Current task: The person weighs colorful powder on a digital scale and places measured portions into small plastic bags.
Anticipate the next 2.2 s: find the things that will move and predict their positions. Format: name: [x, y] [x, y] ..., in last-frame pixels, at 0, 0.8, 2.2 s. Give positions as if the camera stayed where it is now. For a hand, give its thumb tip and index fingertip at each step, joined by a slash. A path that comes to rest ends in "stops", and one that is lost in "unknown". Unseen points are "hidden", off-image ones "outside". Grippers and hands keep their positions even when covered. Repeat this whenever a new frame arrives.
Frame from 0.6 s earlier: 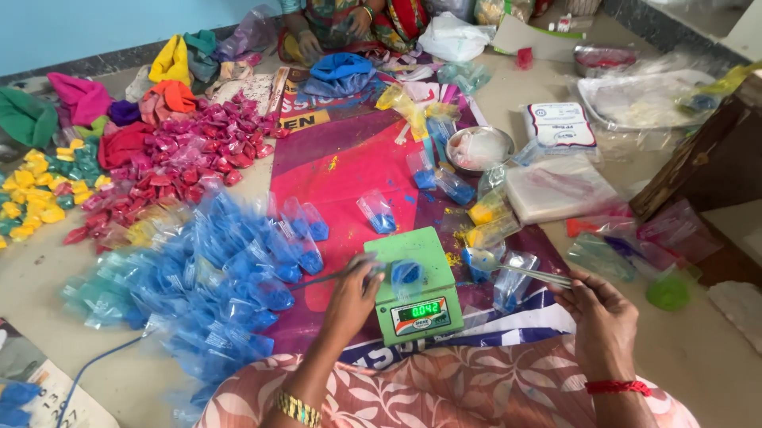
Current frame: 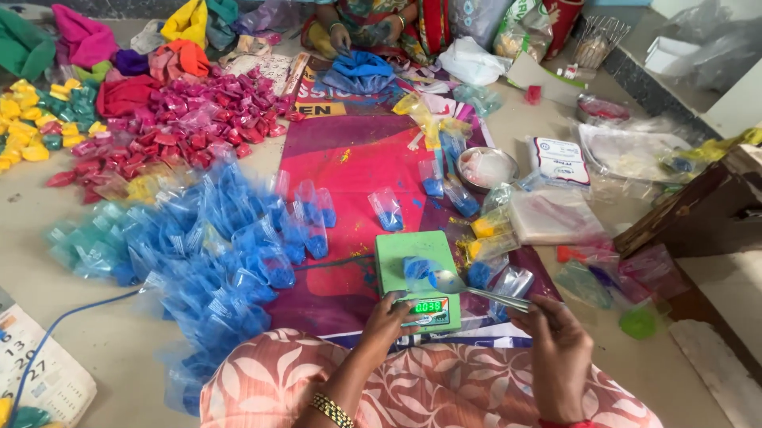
metal spoon: [482, 292] [519, 290] [512, 256]
right hand: [532, 308]/[530, 298] [564, 317]/[563, 306] [533, 250]/[528, 243]

